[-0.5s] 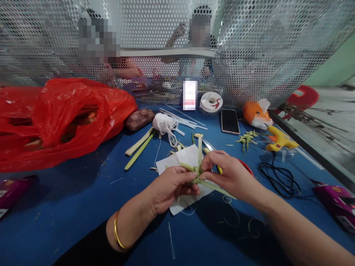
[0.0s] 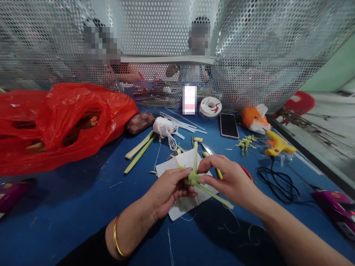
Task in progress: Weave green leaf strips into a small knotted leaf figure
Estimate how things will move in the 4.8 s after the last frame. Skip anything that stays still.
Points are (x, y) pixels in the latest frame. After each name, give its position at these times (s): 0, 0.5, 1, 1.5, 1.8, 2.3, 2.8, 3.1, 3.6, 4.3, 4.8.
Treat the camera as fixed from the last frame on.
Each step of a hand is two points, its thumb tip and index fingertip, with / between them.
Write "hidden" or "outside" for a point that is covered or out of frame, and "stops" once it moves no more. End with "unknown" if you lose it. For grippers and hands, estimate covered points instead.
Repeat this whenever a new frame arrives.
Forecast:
woven green leaf-strip knot: (193, 178) (192, 177) (192, 177) (192, 179) (192, 179) (193, 177) (194, 182) (197, 185) (203, 193) (192, 166) (190, 165)
left hand: (194, 169)/(197, 175) (191, 166)/(196, 171) (191, 166)/(195, 171) (194, 169)/(197, 175) (194, 169)/(197, 173) (192, 168)/(196, 172) (200, 173)/(201, 180) (199, 174)/(204, 178) (205, 177)/(213, 197) (192, 163)/(197, 168) (201, 175)/(201, 165)
right hand: (199, 177)/(202, 175) (202, 173)/(206, 180) (199, 175)/(202, 182) (200, 177)/(204, 186) (196, 178)/(200, 181) (200, 177)/(204, 183) (199, 175)/(207, 184) (199, 165)/(204, 171) (199, 164)/(200, 169) (201, 158)/(200, 163) (184, 178)/(186, 193)

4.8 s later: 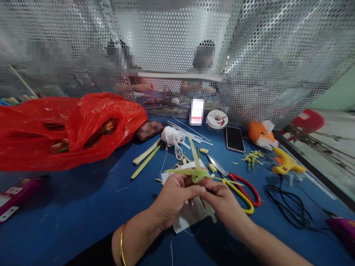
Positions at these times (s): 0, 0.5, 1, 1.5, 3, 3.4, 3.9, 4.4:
woven green leaf-strip knot: (197, 175) (197, 174) (197, 177) (195, 173) (205, 200) (199, 190) (207, 202) (206, 192)
left hand: (208, 186)/(208, 176) (206, 183)/(203, 171) (207, 184)/(201, 175) (200, 175)/(195, 169) (216, 192)/(221, 205) (202, 177)/(211, 189) (213, 200)/(215, 208) (208, 185)/(212, 193)
right hand: (192, 188)/(192, 203) (189, 201)/(189, 213) (211, 179)/(215, 195) (208, 186)/(215, 202) (212, 163)/(206, 173) (205, 174)/(204, 181) (209, 174)/(208, 178) (211, 167)/(206, 173)

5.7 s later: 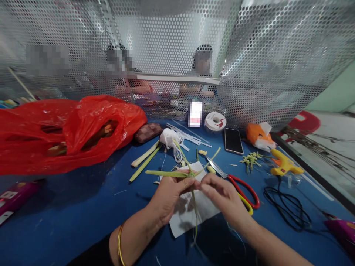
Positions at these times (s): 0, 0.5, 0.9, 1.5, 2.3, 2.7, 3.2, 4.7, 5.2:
woven green leaf-strip knot: (192, 176) (197, 186) (197, 187) (200, 196) (204, 203) (207, 210) (207, 211) (197, 187) (200, 190)
left hand: (201, 181)/(200, 179) (206, 187)/(202, 192) (206, 190)/(199, 193) (205, 188)/(208, 199) (213, 201)/(206, 213) (214, 206)/(218, 220) (221, 218)/(220, 234) (206, 188)/(203, 192) (208, 194)/(204, 197)
right hand: (200, 184)/(204, 193) (208, 178)/(210, 194) (211, 177)/(213, 193) (215, 171)/(207, 182) (207, 171)/(204, 178) (199, 189)/(201, 199) (200, 188)/(205, 197) (210, 177)/(207, 186) (212, 175)/(211, 186)

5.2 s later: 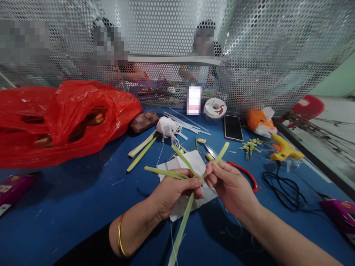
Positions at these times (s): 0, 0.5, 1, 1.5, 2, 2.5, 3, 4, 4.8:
woven green leaf-strip knot: (197, 178) (193, 166) (193, 165) (193, 168) (192, 166) (192, 168) (193, 174) (200, 180) (203, 180)
left hand: (206, 181)/(202, 185) (201, 171)/(200, 168) (200, 168)/(199, 168) (199, 168)/(196, 178) (195, 166)/(199, 166) (201, 170)/(198, 168) (199, 171)/(196, 172) (206, 184)/(205, 186) (205, 179)/(211, 180)
right hand: (210, 163)/(209, 174) (206, 161)/(201, 173) (193, 178)/(195, 197) (194, 186)/(199, 203) (204, 164)/(204, 175) (204, 167)/(203, 180) (202, 186)/(199, 192) (201, 171)/(207, 181) (207, 163)/(207, 169)

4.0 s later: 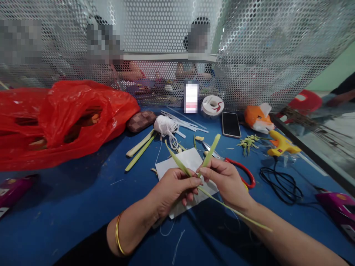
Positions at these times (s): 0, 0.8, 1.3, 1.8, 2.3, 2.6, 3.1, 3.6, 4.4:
woven green leaf-strip knot: (197, 177) (201, 177) (190, 163) (190, 165) (187, 162) (188, 165) (189, 169) (195, 178) (195, 185)
left hand: (204, 181)/(203, 183) (202, 177)/(208, 177) (194, 165)/(192, 161) (197, 169)/(188, 163) (191, 161)/(189, 164) (195, 164)/(193, 167) (196, 168)/(192, 172) (203, 177)/(202, 186) (210, 193)/(209, 203)
right hand: (199, 169)/(205, 178) (204, 160)/(204, 166) (191, 173)/(194, 177) (190, 180)/(195, 195) (189, 177)/(195, 192) (202, 162)/(200, 164) (204, 165)/(199, 170) (196, 167)/(194, 174) (189, 179)/(197, 185)

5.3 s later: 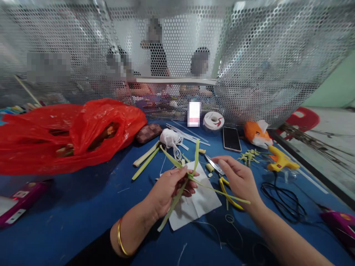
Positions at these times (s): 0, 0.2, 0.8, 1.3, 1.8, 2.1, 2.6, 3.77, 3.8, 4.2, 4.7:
woven green leaf-strip knot: (190, 177) (187, 171) (190, 167) (201, 173) (206, 190) (208, 196) (205, 196) (198, 185) (198, 184) (196, 186) (206, 201)
left hand: (190, 165)/(197, 175) (187, 162)/(194, 172) (186, 161)/(193, 166) (198, 172)/(202, 169) (218, 198)/(215, 202) (214, 197)/(212, 202) (211, 194)/(207, 203) (201, 181)/(199, 177) (200, 180)/(198, 176) (205, 185)/(199, 179) (224, 217)/(225, 218)
right hand: (218, 159)/(213, 163) (225, 160)/(213, 175) (219, 180)/(214, 175) (207, 180)/(204, 189) (206, 184)/(207, 189) (219, 169)/(211, 182) (213, 189)/(206, 183) (204, 194)/(205, 192) (205, 193)/(205, 192) (204, 194)/(202, 198) (207, 191)/(204, 187)

